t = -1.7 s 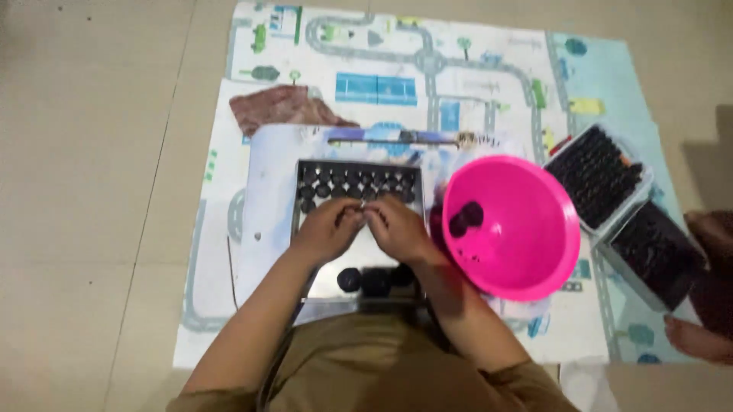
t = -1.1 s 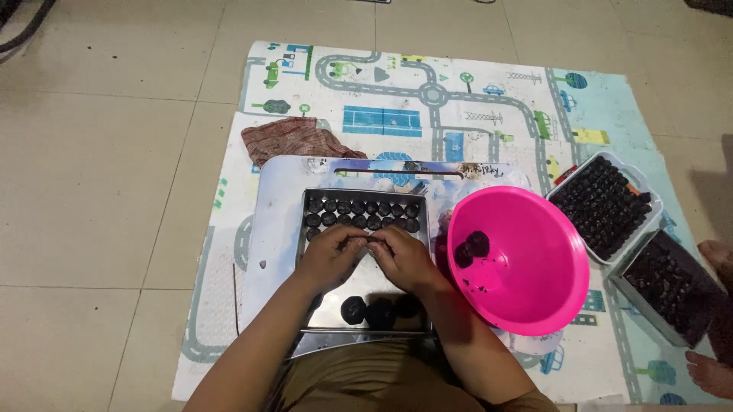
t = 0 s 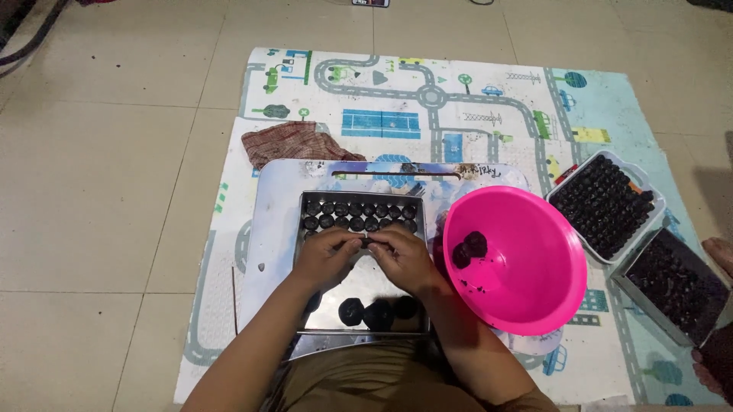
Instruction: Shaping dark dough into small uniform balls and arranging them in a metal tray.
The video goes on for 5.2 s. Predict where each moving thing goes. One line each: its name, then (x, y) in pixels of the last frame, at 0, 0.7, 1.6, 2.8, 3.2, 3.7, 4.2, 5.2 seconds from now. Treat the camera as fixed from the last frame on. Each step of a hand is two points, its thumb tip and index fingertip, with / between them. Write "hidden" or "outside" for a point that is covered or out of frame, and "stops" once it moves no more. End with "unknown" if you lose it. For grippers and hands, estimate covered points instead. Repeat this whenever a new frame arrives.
left hand: (356, 242)/(363, 240) (355, 240)/(361, 244) (360, 247)/(361, 244) (365, 251)/(364, 251) (369, 263)/(365, 242) (364, 249)/(362, 235) (364, 250)/(369, 239) (355, 244)/(358, 235)
right hand: (373, 245)/(369, 236) (369, 254)/(367, 231) (365, 257)/(366, 236) (370, 243)/(367, 238) stops

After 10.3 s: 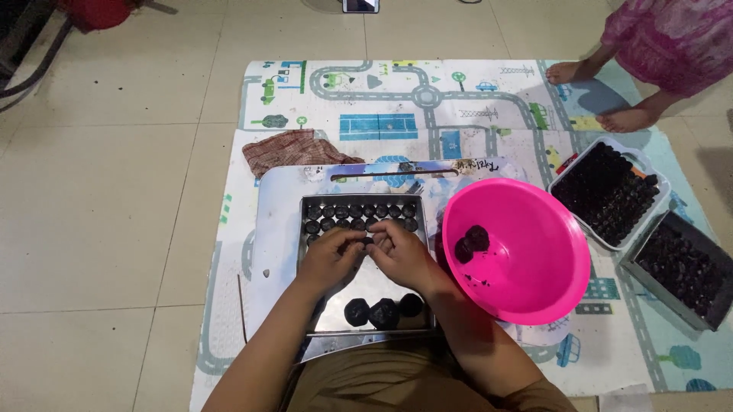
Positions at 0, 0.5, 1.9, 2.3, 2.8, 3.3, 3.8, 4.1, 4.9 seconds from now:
small dark dough ball: (366, 239) (366, 240) (366, 233) (363, 240) (334, 245) stops
pink plastic bowl: (517, 251) (517, 251) (517, 251) (517, 251) (517, 251) (517, 251) (517, 251) (517, 251) (520, 266)
left hand: (359, 248)/(364, 237) (360, 247)/(361, 246) (355, 242)/(351, 220) (326, 233)/(307, 199) (329, 234)/(326, 211) (296, 229)/(295, 208) (287, 226)/(290, 208) (289, 226)/(291, 207) (299, 222)/(296, 208)
right hand: (371, 250)/(372, 233) (372, 250)/(370, 240) (379, 246)/(371, 230) (373, 253)/(368, 235) (362, 275)/(357, 257) (348, 286)/(347, 253) (348, 294)/(345, 262) (346, 292)/(347, 260) (473, 304)/(480, 262)

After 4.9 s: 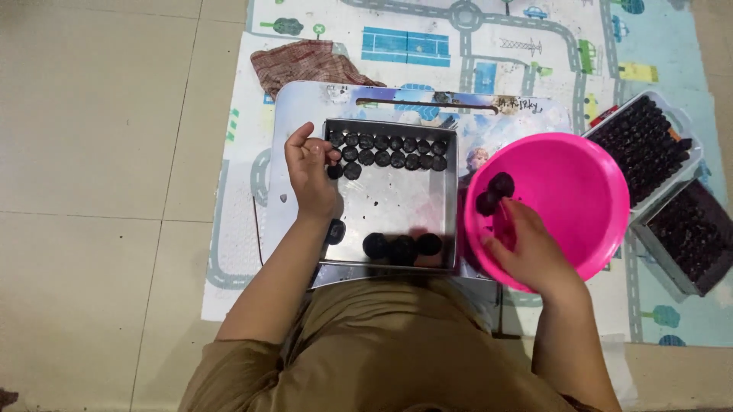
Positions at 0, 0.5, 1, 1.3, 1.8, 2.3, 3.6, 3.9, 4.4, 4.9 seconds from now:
dark dough lump: (487, 203) (491, 206) (498, 215) (500, 218) (506, 227) (521, 238) stops
dark dough lump: (500, 185) (500, 185) (500, 185) (500, 185) (500, 185) (500, 185) (511, 193) (511, 189) (511, 190) (520, 190)
left hand: (315, 143)/(312, 127) (324, 144)/(314, 127) (331, 145)/(317, 127) stops
right hand: (490, 245)/(504, 203) (494, 243)/(495, 197) (500, 237)/(506, 210) (492, 233)/(501, 205) (491, 239)/(505, 203) (516, 222)/(520, 189) (510, 210)/(508, 184) (503, 201)/(500, 180) (519, 197)/(505, 180) (530, 196)/(521, 185)

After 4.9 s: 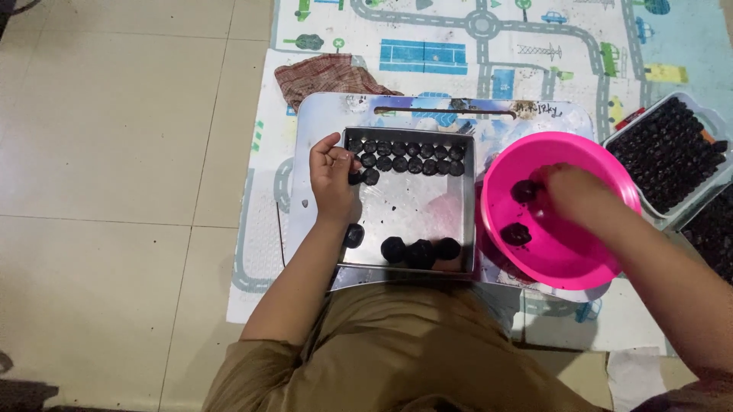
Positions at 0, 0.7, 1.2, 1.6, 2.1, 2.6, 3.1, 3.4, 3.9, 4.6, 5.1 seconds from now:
pink plastic bowl: (561, 211) (561, 211) (561, 211) (561, 211) (561, 211) (573, 224) (590, 213) stops
dark dough lump: (525, 191) (565, 200) stops
small dark dough piece: (543, 187) (548, 195) (556, 206) (616, 225) (625, 243) hidden hidden hidden hidden hidden hidden
left hand: (344, 156)/(338, 138) (345, 157)/(338, 139) (345, 157)/(338, 140) (344, 157)/(339, 139) (345, 156)/(340, 139) (402, 185)/(403, 179) (402, 189)/(407, 191) (388, 181)/(406, 190) (394, 179)/(400, 189) (399, 184)/(397, 188) (394, 182)/(401, 194)
right hand: (541, 202)/(533, 192) (546, 209)/(546, 200) (543, 218)/(554, 204) (594, 226)/(605, 210) (613, 238)/(607, 245) (431, 244)/(423, 223) (432, 233)/(432, 209) (392, 197)/(390, 182) (398, 187)/(391, 169) (396, 182)/(390, 166) (394, 188)/(393, 172)

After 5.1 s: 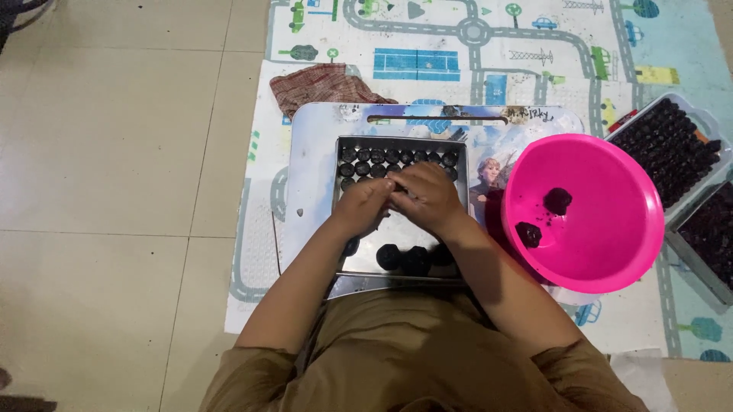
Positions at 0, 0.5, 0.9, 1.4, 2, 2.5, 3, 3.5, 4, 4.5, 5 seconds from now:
left hand: (391, 187)/(398, 199) (395, 192)/(391, 195) (396, 191)/(390, 193) (400, 196)/(392, 193) (398, 192)/(395, 187) (395, 187)/(395, 207) (397, 187)/(395, 202) (396, 190)/(397, 198) (393, 190)/(395, 194) (392, 185)/(395, 186) (389, 181)/(395, 177)

